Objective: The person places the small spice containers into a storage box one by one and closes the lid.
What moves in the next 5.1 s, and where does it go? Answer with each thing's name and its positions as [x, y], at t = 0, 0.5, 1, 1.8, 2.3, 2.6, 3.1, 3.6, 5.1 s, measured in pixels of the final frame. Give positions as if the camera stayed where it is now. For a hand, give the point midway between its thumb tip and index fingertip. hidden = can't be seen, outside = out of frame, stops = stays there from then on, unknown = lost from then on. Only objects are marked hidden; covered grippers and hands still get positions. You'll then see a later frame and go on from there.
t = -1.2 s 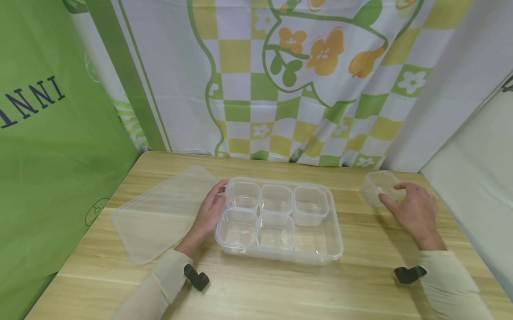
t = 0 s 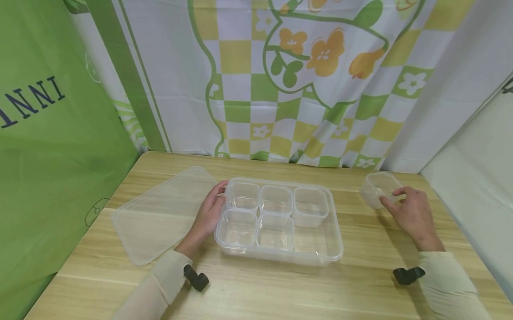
small clear plastic container: [381, 189] [381, 190] [379, 190] [373, 187] [369, 186] [366, 188] [362, 189] [352, 198] [322, 221]
right hand: [388, 196] [387, 198] [387, 199] [385, 197] [381, 199] [380, 201] [378, 206] [371, 214] [347, 232]

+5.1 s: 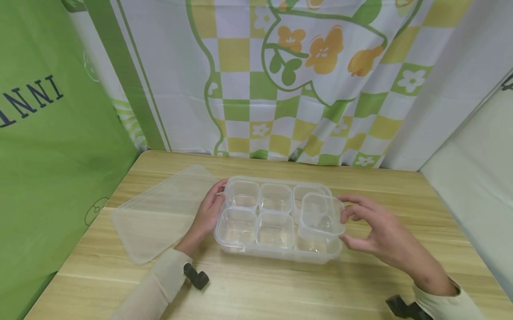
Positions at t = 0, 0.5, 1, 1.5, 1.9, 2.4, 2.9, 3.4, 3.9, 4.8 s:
small clear plastic container: [321, 220] [320, 224] [317, 229] [314, 232] stops
right hand: [346, 230] [346, 234] [342, 238] [339, 241] [337, 242] [338, 241] [338, 242] [336, 243] [328, 214] [331, 190]

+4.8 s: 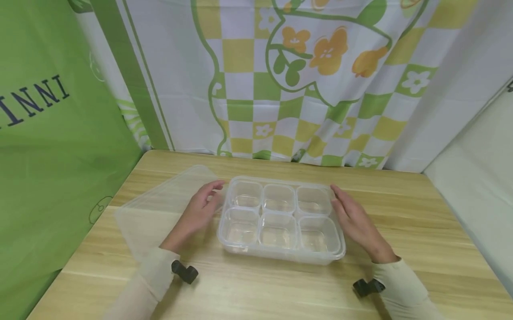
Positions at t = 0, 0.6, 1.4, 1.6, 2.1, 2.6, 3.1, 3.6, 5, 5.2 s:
translucent rectangular box lid: [169, 212] [169, 212] [169, 212] [169, 212] [169, 212] [172, 211] [170, 208] [169, 202] [169, 190] [171, 183]
left hand: [226, 187] [190, 184] [138, 191] [134, 195] [128, 201] [128, 205] [123, 198] [122, 186] [117, 171] [116, 168]

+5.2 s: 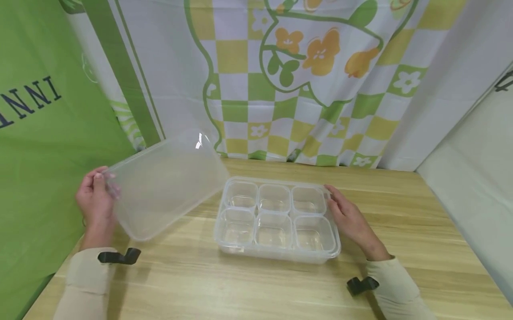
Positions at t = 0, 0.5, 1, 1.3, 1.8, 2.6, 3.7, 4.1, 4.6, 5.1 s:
translucent rectangular box lid: [166, 184] [173, 170] [190, 155] [206, 146] [238, 141] [259, 152] [275, 154] [278, 155] [278, 164] [278, 187]
left hand: [110, 169] [115, 156] [132, 137] [147, 124] [176, 115] [201, 118] [207, 142] [215, 159] [219, 166] [224, 172]
right hand: [330, 190] [330, 187] [320, 177] [316, 171] [315, 163] [318, 168] [340, 169] [342, 169] [339, 174] [337, 175]

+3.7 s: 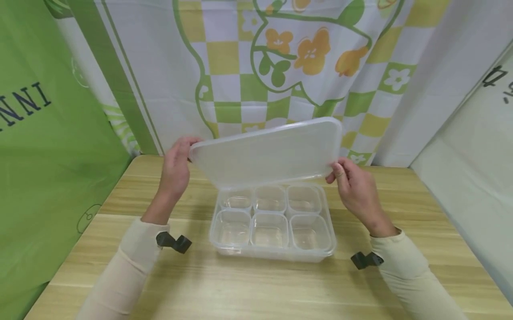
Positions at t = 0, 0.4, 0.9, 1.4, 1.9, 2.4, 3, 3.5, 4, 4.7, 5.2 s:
translucent rectangular box lid: [269, 155] [272, 155] [272, 164] [273, 187] [270, 197] [271, 207] [272, 211] stops
left hand: [200, 144] [209, 161] [212, 167] [218, 174] [220, 177] [222, 183] [224, 188] [225, 190] [227, 189] [227, 183] [229, 182]
right hand: [333, 168] [336, 167] [333, 172] [331, 173] [329, 177] [327, 181] [326, 185] stops

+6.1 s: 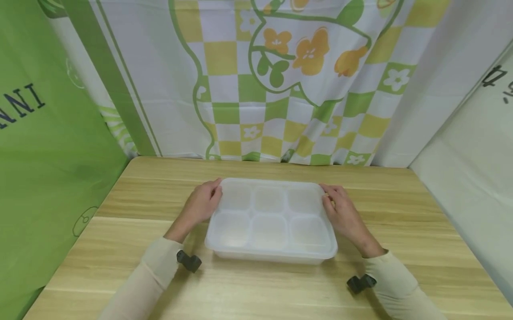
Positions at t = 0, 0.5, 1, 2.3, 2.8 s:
left hand: [226, 183] [226, 183] [237, 191] [250, 210] [250, 210]
right hand: [325, 189] [325, 189] [315, 194] [301, 215] [301, 214]

